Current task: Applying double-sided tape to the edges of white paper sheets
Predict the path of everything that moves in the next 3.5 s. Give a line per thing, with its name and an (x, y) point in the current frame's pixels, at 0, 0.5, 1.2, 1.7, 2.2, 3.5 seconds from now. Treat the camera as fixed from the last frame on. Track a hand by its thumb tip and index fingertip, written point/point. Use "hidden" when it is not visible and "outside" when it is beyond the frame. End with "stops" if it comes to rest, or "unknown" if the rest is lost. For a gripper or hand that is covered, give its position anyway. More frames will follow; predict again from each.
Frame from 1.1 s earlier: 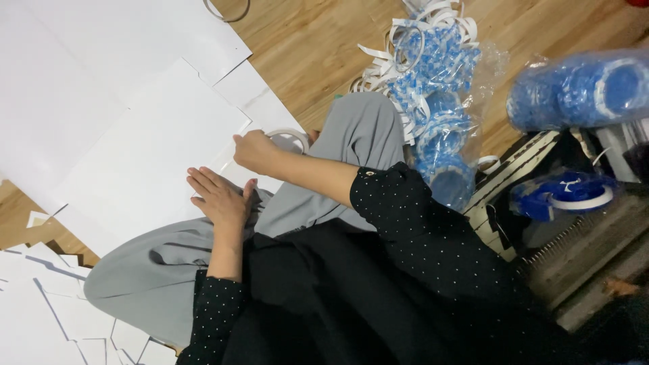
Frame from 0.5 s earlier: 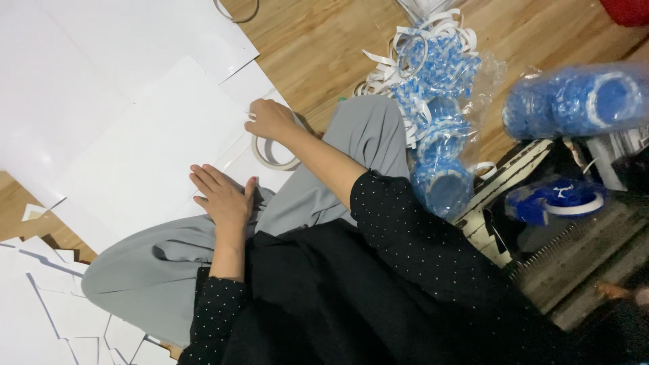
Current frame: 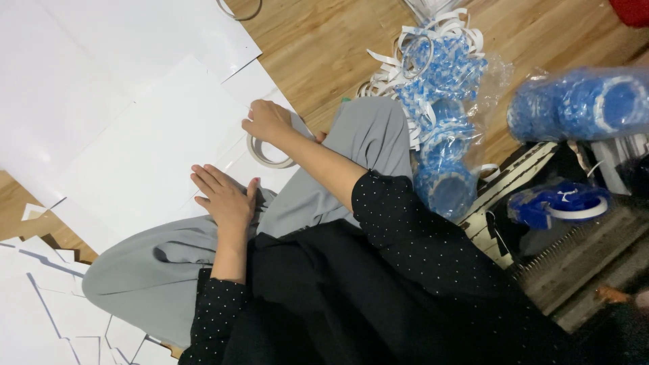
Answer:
white paper sheet: (162, 152) (164, 151) (155, 157) (88, 72) (130, 81) (169, 109)
roll of white double-sided tape: (272, 145) (266, 141) (276, 167) (272, 111) (270, 120) (283, 140)
left hand: (259, 181)/(207, 167) (259, 181)/(208, 167) (167, 174)/(171, 178) (85, 159)/(36, 133) (80, 123)/(57, 102) (115, 103)/(120, 79)
right hand: (246, 122)/(253, 120) (243, 118)/(250, 117) (246, 149)/(254, 144) (266, 95)/(265, 89) (258, 114)/(258, 113) (265, 120)/(263, 114)

